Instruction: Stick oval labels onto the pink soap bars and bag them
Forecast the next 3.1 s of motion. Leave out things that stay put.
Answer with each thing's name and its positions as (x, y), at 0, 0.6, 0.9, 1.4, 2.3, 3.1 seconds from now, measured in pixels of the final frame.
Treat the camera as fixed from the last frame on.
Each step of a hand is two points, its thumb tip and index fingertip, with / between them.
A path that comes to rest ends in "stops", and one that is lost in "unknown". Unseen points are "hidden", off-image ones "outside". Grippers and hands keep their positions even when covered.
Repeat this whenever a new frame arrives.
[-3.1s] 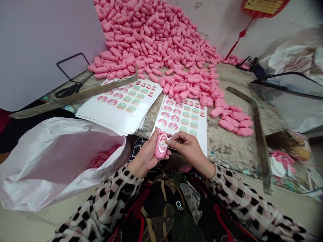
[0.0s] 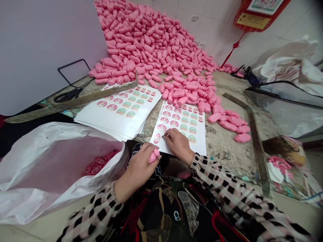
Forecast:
pink soap bar: (154, 156) (157, 156) (157, 156) (158, 155) (144, 150) (157, 151)
pink oval label: (157, 138) (157, 138) (157, 138) (156, 139) (162, 133) (158, 151)
left hand: (158, 156)/(159, 150) (157, 157)/(161, 144) (157, 156)/(162, 144) (158, 155)/(163, 142) (151, 147)/(153, 142) (155, 134)/(168, 141)
right hand: (166, 136)/(165, 136) (164, 136)/(164, 138) (164, 138)/(164, 140) (160, 137)/(164, 139) (167, 132)/(171, 134) (164, 150)/(168, 150)

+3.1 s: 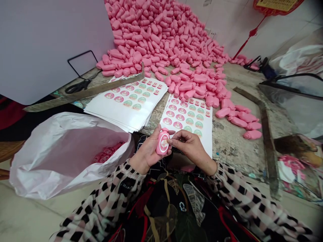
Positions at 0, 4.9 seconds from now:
left hand: (161, 126)/(174, 133) (112, 182)/(111, 167)
right hand: (170, 141)/(174, 143) (200, 148)/(198, 148)

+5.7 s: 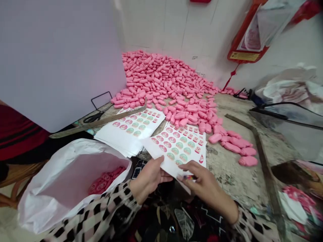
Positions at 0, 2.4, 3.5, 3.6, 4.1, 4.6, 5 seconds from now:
pink soap bar: hidden (187, 126) (181, 154) (179, 156) (197, 153) stops
white sticker sheet: (176, 149) (128, 127) stops
left hand: (166, 156)/(169, 157) (146, 161)/(145, 165) (184, 148)/(187, 149) (184, 152)/(185, 151) (200, 158)/(198, 157) (201, 160)/(203, 153) (201, 161)/(203, 153)
right hand: (182, 176)/(179, 168) (186, 126)/(188, 125) (184, 157)/(182, 155) (192, 161)/(189, 158) (210, 147)/(209, 148) (208, 146)/(207, 147) (207, 146)/(207, 147)

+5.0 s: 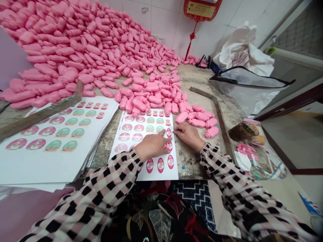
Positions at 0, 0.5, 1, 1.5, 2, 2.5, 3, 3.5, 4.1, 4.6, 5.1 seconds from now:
pink soap bar: (167, 145) (167, 146) (166, 145) (166, 145) (167, 146) (143, 149) (142, 150) (141, 151) (147, 163) hidden hidden
pink oval label: (169, 133) (169, 133) (169, 133) (169, 132) (171, 129) (151, 145) (142, 150) (143, 150) (148, 162) hidden hidden
left hand: (170, 152)/(172, 140) (171, 152)/(172, 141) (169, 153)/(173, 140) (169, 155)/(175, 140) (169, 155)/(175, 140) (138, 129)/(151, 135) (134, 131)/(151, 135) (139, 134)/(150, 137) (157, 171)/(157, 150) unknown
right hand: (175, 132)/(175, 132) (175, 131)/(174, 131) (175, 131)/(175, 132) (172, 131)/(175, 132) (174, 127)/(177, 129) (157, 142)/(162, 144) (147, 148)/(152, 149) (147, 148)/(151, 149) (146, 154)/(150, 152) (176, 123)/(178, 121) (175, 119)/(178, 114)

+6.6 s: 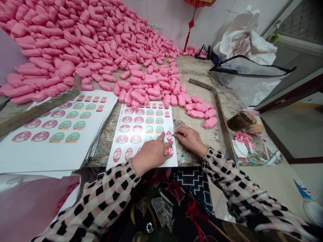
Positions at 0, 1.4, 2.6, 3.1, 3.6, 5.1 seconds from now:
pink soap bar: (167, 151) (168, 151) (144, 148) (143, 151) (151, 158) hidden
pink soap bar: (210, 123) (210, 123) (210, 123) (210, 123) (210, 123) (198, 125)
pink oval label: (169, 136) (169, 137) (148, 145) (150, 146) (154, 155) hidden
left hand: (172, 155)/(172, 143) (172, 155)/(174, 144) (143, 127)/(155, 133) (157, 152)/(158, 136) (166, 160)/(163, 146) (67, 179)/(65, 178)
right hand: (175, 134)/(175, 135) (172, 133)/(175, 136) (151, 144)/(156, 145) (155, 145)/(159, 146) (153, 148)/(156, 149) (200, 131)/(201, 124)

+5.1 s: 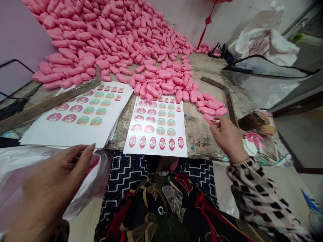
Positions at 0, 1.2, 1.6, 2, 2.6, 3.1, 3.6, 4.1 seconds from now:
pink soap bar: (210, 120) hidden hidden hidden (163, 154) (161, 150) stops
pink oval label: (181, 143) (181, 143) (181, 143) (182, 142) (185, 135) (163, 148) (161, 149) (160, 150)
left hand: (96, 153)/(93, 154) (174, 163)/(183, 150) (176, 164)/(187, 149) (176, 162)/(188, 146) (174, 141)/(173, 137) (158, 129)/(169, 134) (157, 127)/(168, 133) (157, 128)/(166, 131)
right hand: (212, 126)/(213, 120) (188, 141)/(187, 141) (187, 141)/(187, 143) (185, 140)/(188, 144) (189, 135)/(192, 137) (168, 146)/(171, 147) (166, 148)/(169, 150) (168, 148)/(172, 146)

